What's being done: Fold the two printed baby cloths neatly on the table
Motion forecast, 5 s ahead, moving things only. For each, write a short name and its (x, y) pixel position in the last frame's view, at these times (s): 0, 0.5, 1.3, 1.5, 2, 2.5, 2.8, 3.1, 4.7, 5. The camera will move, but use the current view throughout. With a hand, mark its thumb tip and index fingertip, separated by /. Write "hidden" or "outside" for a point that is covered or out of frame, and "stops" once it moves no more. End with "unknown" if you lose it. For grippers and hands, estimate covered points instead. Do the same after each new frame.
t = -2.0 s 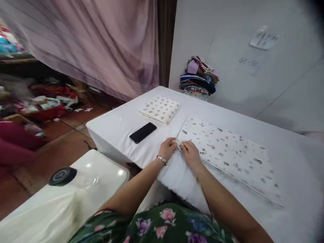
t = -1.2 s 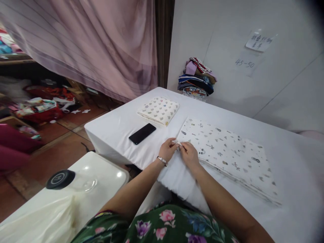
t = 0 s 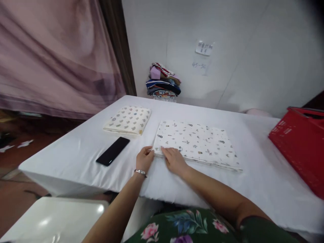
white baby cloth with small mixed prints: (195, 142) (191, 142) (192, 140) (193, 139) (207, 120) (189, 153) (191, 149) (191, 149) (213, 148) (213, 147)
left hand: (154, 151)/(152, 148) (154, 150)/(152, 147) (153, 153)/(163, 150) (152, 150)/(162, 146) (154, 102)/(153, 93) unknown
right hand: (167, 159)/(161, 149) (232, 168)/(223, 158) (239, 169)/(231, 160) (240, 166)/(234, 157) (271, 126)/(277, 117) (224, 129)/(225, 128) (220, 129)/(221, 128) (220, 131)/(224, 128) unknown

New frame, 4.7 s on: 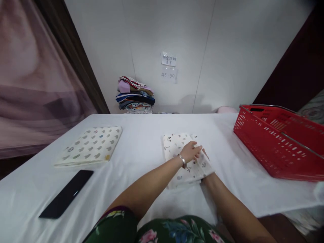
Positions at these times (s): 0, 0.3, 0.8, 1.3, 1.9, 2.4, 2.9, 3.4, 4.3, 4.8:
white baby cloth with small mixed prints: (185, 159) (187, 157) (193, 156) (192, 158) (192, 159) (192, 161) stops
left hand: (201, 146)/(198, 144) (188, 156)/(186, 149) (212, 156)/(205, 145) (197, 157)/(192, 148) (182, 151)/(177, 145) (176, 142)/(171, 137) (174, 133)/(173, 135) (173, 132)/(169, 139) (176, 133)/(172, 136) (182, 134)/(182, 130)

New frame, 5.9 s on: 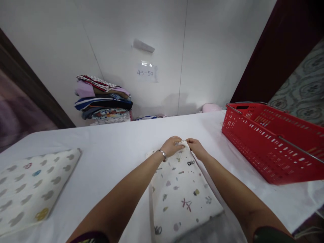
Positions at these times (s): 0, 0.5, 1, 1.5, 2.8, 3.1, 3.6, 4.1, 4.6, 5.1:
white baby cloth with small mixed prints: (182, 189) (182, 189) (183, 190) (183, 187) (180, 188) (176, 185) (178, 182) (155, 186) (156, 182) (144, 183)
left hand: (183, 147)/(183, 146) (184, 144)/(181, 144) (169, 151)/(168, 143) (156, 152)/(155, 153) (173, 173)/(168, 160) (182, 199)/(177, 180) (174, 240)/(177, 211) (97, 195)/(108, 183) outside/(164, 217) (103, 231)/(115, 209)
right hand: (184, 143)/(184, 144) (186, 139)/(183, 142) (183, 147)/(184, 144) (183, 145)/(182, 142) (176, 164)/(177, 150) (183, 180)/(184, 164) (203, 183)/(203, 173) (187, 227)/(183, 199) (188, 157)/(189, 156) (183, 182)/(184, 183)

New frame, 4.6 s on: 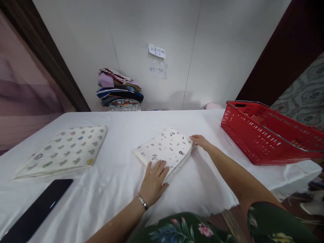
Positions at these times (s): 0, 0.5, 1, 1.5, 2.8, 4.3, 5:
white baby cloth with small mixed prints: (165, 151) (157, 150) (155, 150) (156, 150) (156, 151) (157, 151) (160, 152)
left hand: (167, 184)/(171, 170) (131, 172)/(138, 162) (182, 167)/(180, 160) (181, 164)/(181, 159) (180, 158)/(180, 156) (175, 165)/(179, 162) (131, 169)/(136, 163)
right hand: (190, 138)/(190, 138) (185, 153)/(185, 155) (188, 164)/(189, 165) (182, 165)/(183, 167) (188, 158)/(189, 163) (183, 160)/(185, 164) (185, 159)/(188, 163)

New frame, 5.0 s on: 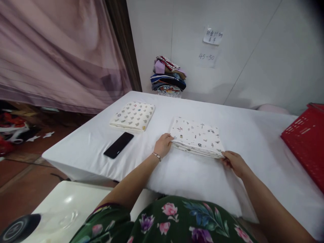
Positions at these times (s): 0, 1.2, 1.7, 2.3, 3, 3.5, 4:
left hand: (169, 141)/(174, 138) (177, 136)/(175, 139) (170, 143)/(167, 136) (181, 144)/(179, 134) (185, 133)/(182, 125) (203, 153)/(202, 142) (202, 152)/(201, 142)
right hand: (220, 153)/(222, 157) (216, 151)/(220, 157) (217, 152)/(219, 155) (201, 138)/(207, 131) (207, 129)/(209, 125) (214, 127)/(215, 130) (212, 128)/(214, 130)

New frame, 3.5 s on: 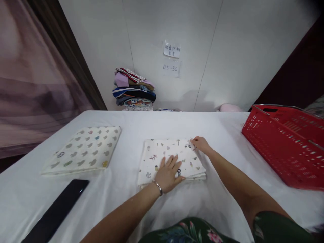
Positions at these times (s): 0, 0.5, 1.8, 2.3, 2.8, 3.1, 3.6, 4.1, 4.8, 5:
left hand: (185, 178)/(182, 163) (185, 178)/(182, 163) (177, 173)/(173, 159) (158, 166)/(153, 156) (148, 157)/(143, 151) (149, 160)/(143, 152) (146, 158)/(146, 158) (147, 165)/(147, 168) (146, 169)/(145, 167) (146, 170)/(144, 167)
right hand: (191, 140)/(192, 143) (189, 141)/(192, 143) (185, 163)/(185, 151) (188, 167)/(189, 155) (187, 158)/(188, 145) (183, 153)/(186, 144) (178, 150)/(181, 141) (161, 152)/(162, 143) (148, 156)/(149, 145) (148, 155)/(149, 144)

